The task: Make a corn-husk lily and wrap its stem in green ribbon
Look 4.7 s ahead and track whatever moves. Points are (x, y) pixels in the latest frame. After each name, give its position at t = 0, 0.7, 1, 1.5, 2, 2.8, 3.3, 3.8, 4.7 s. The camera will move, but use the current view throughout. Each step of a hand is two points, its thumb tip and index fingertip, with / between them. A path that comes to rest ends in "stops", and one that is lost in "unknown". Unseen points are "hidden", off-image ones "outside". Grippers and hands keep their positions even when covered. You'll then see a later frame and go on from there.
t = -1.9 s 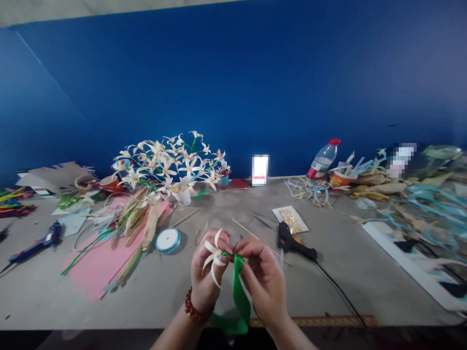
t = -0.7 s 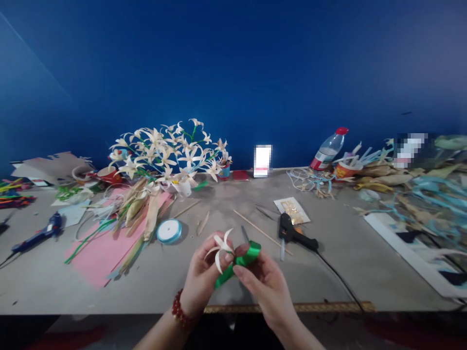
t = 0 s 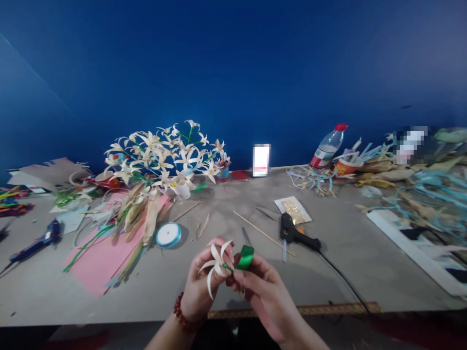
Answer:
white corn-husk lily: (221, 264) (224, 255) (225, 252) (229, 257) (226, 252) (227, 252) (223, 247) (224, 254) (221, 250)
green satin ribbon strip: (245, 258) (258, 260) (252, 254) (245, 262) (251, 251) (244, 255) (251, 253) (249, 253) (241, 257)
left hand: (228, 269)/(231, 268) (230, 262)/(230, 256) (232, 262)/(234, 266) (232, 266)/(236, 269) (229, 263)/(228, 258) (230, 264)/(232, 258) (229, 258)/(224, 245) (229, 259)/(231, 258) (228, 258)/(230, 258)
right hand: (235, 272)/(234, 266) (238, 268)/(236, 262) (239, 267)/(236, 261) (240, 274)/(234, 269) (237, 266)/(235, 260) (238, 269)/(236, 263) (239, 262)/(235, 256) (239, 265)/(240, 265) (238, 262)/(238, 262)

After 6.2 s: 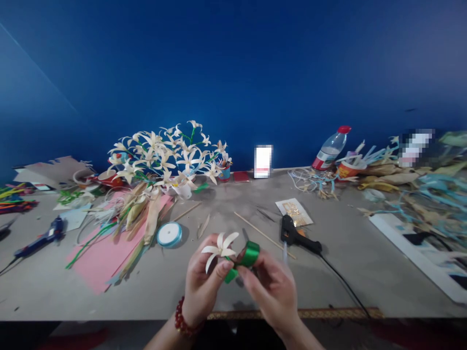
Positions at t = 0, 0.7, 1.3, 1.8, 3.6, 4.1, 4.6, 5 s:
white corn-husk lily: (221, 252) (221, 255) (219, 253) (221, 262) (221, 249) (211, 251) (210, 253) (221, 276)
green satin ribbon strip: (250, 255) (241, 251) (253, 255) (244, 250) (251, 243) (223, 292) (253, 284) (251, 299)
left hand: (225, 263)/(228, 259) (228, 263)/(234, 264) (229, 259)/(229, 257) (232, 265)/(235, 265) (232, 260)/(234, 260) (227, 261)/(231, 264) (225, 265)/(231, 265) (232, 286)/(241, 281)
right hand: (238, 267)/(238, 270) (239, 265)/(244, 270) (244, 264)/(242, 270) (241, 266)/(242, 267) (254, 256)/(255, 252) outside (300, 250)/(296, 249) (306, 245)/(297, 228)

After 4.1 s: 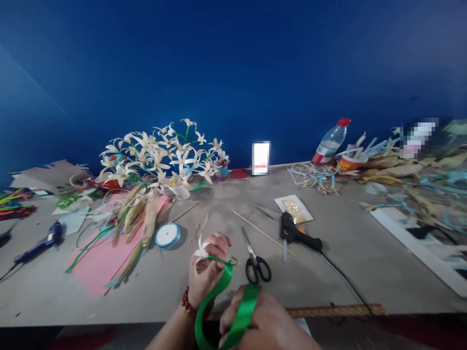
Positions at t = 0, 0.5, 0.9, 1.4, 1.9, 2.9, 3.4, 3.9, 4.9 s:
white corn-husk lily: (206, 255) (205, 257) (217, 280) (220, 277) (214, 287) (204, 293) (205, 287) (205, 284) (203, 282)
green satin ribbon strip: (219, 297) (249, 288) (248, 304) (254, 300) (246, 306) (235, 317) (239, 321) (240, 313) (243, 309)
black hot glue gun: (295, 232) (295, 232) (295, 232) (310, 214) (318, 252) hidden hidden hidden (295, 320)
left hand: (222, 265)/(227, 267) (220, 268)/(227, 268) (228, 290)/(237, 285) (231, 289)/(241, 286) (229, 296)/(238, 287) (225, 298)/(231, 293) (226, 293)/(230, 291) stops
right hand: outside (299, 249)/(295, 249) (306, 243)/(297, 225) (314, 224)/(306, 213) (313, 259)/(304, 272) unknown

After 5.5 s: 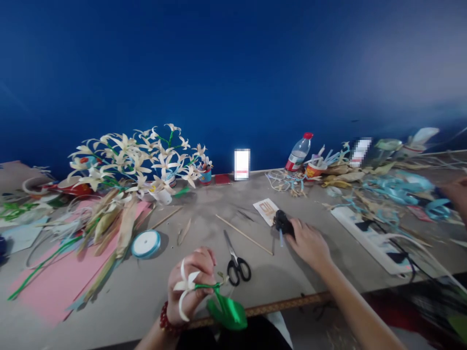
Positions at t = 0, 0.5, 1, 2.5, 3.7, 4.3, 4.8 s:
white corn-husk lily: (189, 284) (194, 283) (193, 289) (195, 258) (199, 265) (199, 259) (199, 272)
green satin ribbon strip: (227, 305) (230, 305) (230, 301) (223, 277) (234, 271) stops
right hand: (294, 232)/(292, 226) (248, 334)/(237, 296) (240, 301)/(241, 313) (223, 311)/(223, 262) (223, 279)/(240, 276) (225, 272)/(238, 274) (222, 278)/(235, 276)

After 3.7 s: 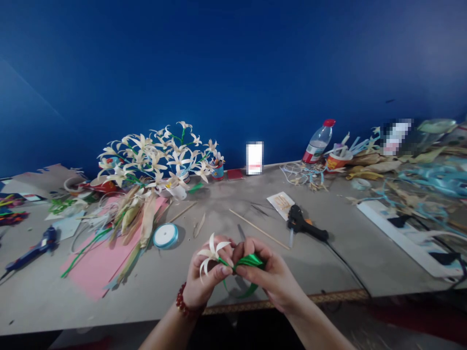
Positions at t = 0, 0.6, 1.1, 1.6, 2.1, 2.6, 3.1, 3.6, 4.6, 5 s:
white corn-husk lily: (214, 255) (214, 250) (215, 261) (212, 274) (210, 260) (213, 237) (214, 236) (216, 235) (219, 235) (220, 240)
green satin ribbon strip: (248, 262) (248, 257) (248, 259) (241, 267) (242, 278) (231, 271) (234, 286) (234, 280) (232, 263) (242, 269)
left hand: (225, 269)/(229, 268) (228, 263)/(229, 263) (233, 278)/(231, 273) (229, 292)/(229, 288) (228, 275)/(226, 273) (227, 242)/(221, 242) (229, 241)/(221, 241) (231, 239)/(224, 240) (235, 240)/(229, 243) (235, 247)/(230, 246)
right hand: (238, 269)/(255, 268) (240, 262)/(252, 265) (237, 267)/(250, 267) (237, 285)/(236, 276) (237, 274)/(230, 288) (260, 253)/(253, 262) (262, 253)/(266, 274) (252, 257)/(238, 252) (246, 262)/(236, 261) (256, 256)/(251, 257)

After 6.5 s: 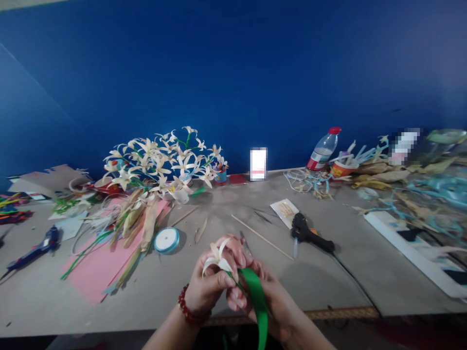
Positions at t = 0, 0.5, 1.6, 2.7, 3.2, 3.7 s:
white corn-husk lily: (220, 262) (220, 254) (216, 252) (219, 245) (221, 231) (218, 205)
green satin ribbon strip: (257, 295) (249, 296) (257, 284) (247, 282) (249, 258) hidden
right hand: (237, 272)/(238, 271) (233, 275)/(235, 269) (243, 262)/(249, 270) (249, 264)/(251, 264) (247, 243)/(248, 245) unknown

